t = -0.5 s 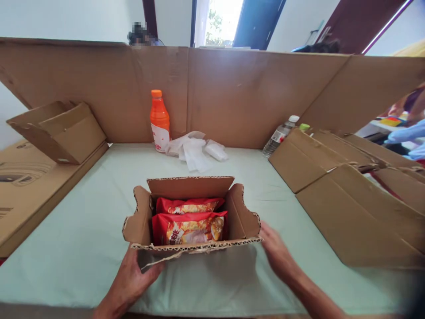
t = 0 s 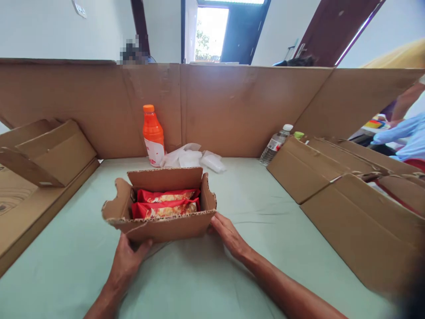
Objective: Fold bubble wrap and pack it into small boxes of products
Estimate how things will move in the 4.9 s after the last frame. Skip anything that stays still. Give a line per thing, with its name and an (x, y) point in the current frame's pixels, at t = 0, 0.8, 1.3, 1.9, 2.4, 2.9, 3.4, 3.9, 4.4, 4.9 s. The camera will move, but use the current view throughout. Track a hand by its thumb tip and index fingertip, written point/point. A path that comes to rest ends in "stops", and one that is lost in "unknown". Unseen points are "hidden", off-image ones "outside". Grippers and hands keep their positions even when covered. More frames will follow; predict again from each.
small open cardboard box with red snack packets: (165, 212) (160, 208) (160, 205) (163, 205) (166, 204) (155, 199) stops
bubble wrap sheet: (190, 159) (217, 171) (234, 241) (234, 241) (234, 241) (234, 241) (214, 208) (217, 266) (214, 259) (208, 267)
left hand: (148, 234)/(136, 225) (149, 233)/(137, 228) (147, 234)/(134, 222) (143, 234)/(134, 224) (142, 232)/(137, 222) (134, 228)/(129, 220) (124, 239)/(108, 221) (204, 303)/(203, 263) (205, 308)/(209, 278) (200, 294)/(204, 268)
right hand: (210, 214)/(201, 217) (235, 175)/(229, 174) (272, 267)/(261, 258) (221, 203)/(219, 205) (228, 211)/(223, 201) (205, 232)/(197, 211) (221, 233)/(214, 234) (235, 295)/(223, 287) (229, 304)/(219, 297) (231, 311)/(219, 300)

